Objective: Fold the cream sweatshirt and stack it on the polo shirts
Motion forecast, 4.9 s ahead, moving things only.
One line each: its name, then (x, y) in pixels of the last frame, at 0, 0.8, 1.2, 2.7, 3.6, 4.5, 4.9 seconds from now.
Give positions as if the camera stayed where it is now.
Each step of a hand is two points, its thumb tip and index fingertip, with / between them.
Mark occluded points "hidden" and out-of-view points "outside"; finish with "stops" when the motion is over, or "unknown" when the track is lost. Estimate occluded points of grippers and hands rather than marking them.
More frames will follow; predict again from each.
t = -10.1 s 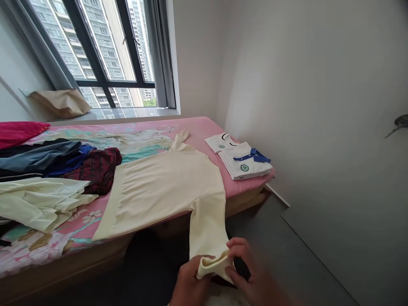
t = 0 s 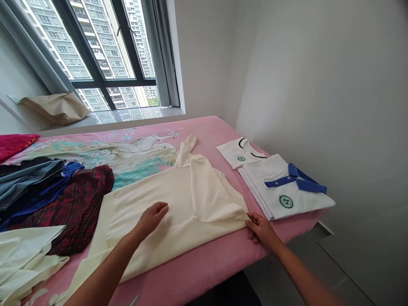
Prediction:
cream sweatshirt: (171, 212) (178, 205) (179, 205) (174, 212) stops
left hand: (169, 208)/(167, 208) (196, 163)/(195, 160) (199, 164)/(196, 164) (134, 217)/(137, 212) (108, 241)/(108, 244) (70, 268)/(80, 260) (127, 256)/(128, 238)
right hand: (246, 220)/(243, 216) (249, 214)/(249, 208) (247, 212)/(247, 210) unknown

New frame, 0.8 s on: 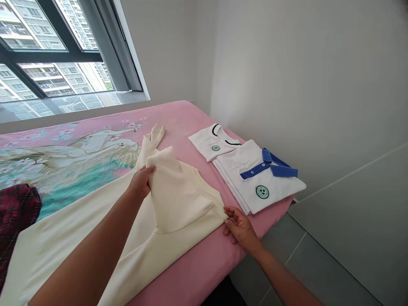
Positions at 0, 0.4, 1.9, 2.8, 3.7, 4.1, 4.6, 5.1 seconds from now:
cream sweatshirt: (131, 234) (134, 230) (127, 242) (127, 239) (128, 244) (127, 240) (126, 242) (111, 256)
left hand: (156, 167)/(156, 163) (161, 167)/(159, 166) (44, 282)/(61, 262) outside outside outside/(56, 301) outside outside/(75, 302)

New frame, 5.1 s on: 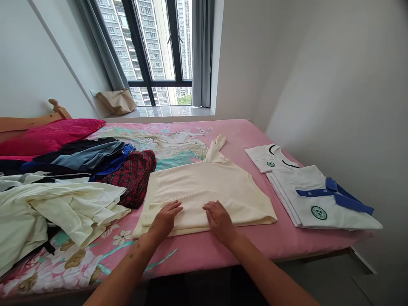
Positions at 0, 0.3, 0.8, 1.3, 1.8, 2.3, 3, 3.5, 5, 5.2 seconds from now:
cream sweatshirt: (203, 192) (201, 193) (197, 194) (196, 194) (203, 192) (205, 194) (202, 193) (203, 192) (207, 208) (205, 207)
left hand: (170, 212)/(180, 208) (183, 220)/(181, 205) (183, 219)/(180, 203) (182, 218)/(179, 202) (185, 213)/(195, 205) (178, 215)/(170, 201) (160, 235)/(167, 218) (148, 226)/(162, 216) (181, 233)/(174, 216) (181, 233)/(173, 216)
right hand: (213, 211)/(207, 209) (205, 216)/(209, 200) (264, 209)/(258, 199) (271, 212)/(263, 205) (216, 212)/(211, 202) (225, 213)/(224, 198) (256, 226)/(242, 212) (262, 214)/(250, 208) (208, 233)/(206, 215) (208, 233)/(207, 214)

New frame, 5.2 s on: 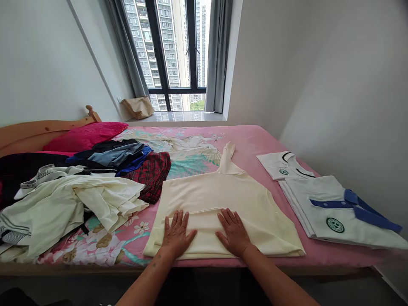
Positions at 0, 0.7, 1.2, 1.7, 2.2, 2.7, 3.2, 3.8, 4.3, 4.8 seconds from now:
cream sweatshirt: (217, 209) (212, 205) (214, 203) (214, 203) (214, 203) (209, 200) (215, 196) (210, 210) (214, 215) (211, 215)
right hand: (219, 232)/(219, 215) (219, 230)/(219, 212) (220, 228)/(218, 212) (221, 227)/(219, 211) (226, 213)/(223, 206) (223, 152)/(228, 149) (236, 157)/(233, 159) (224, 172)/(229, 172) (268, 239)/(267, 235) (257, 275)/(254, 261)

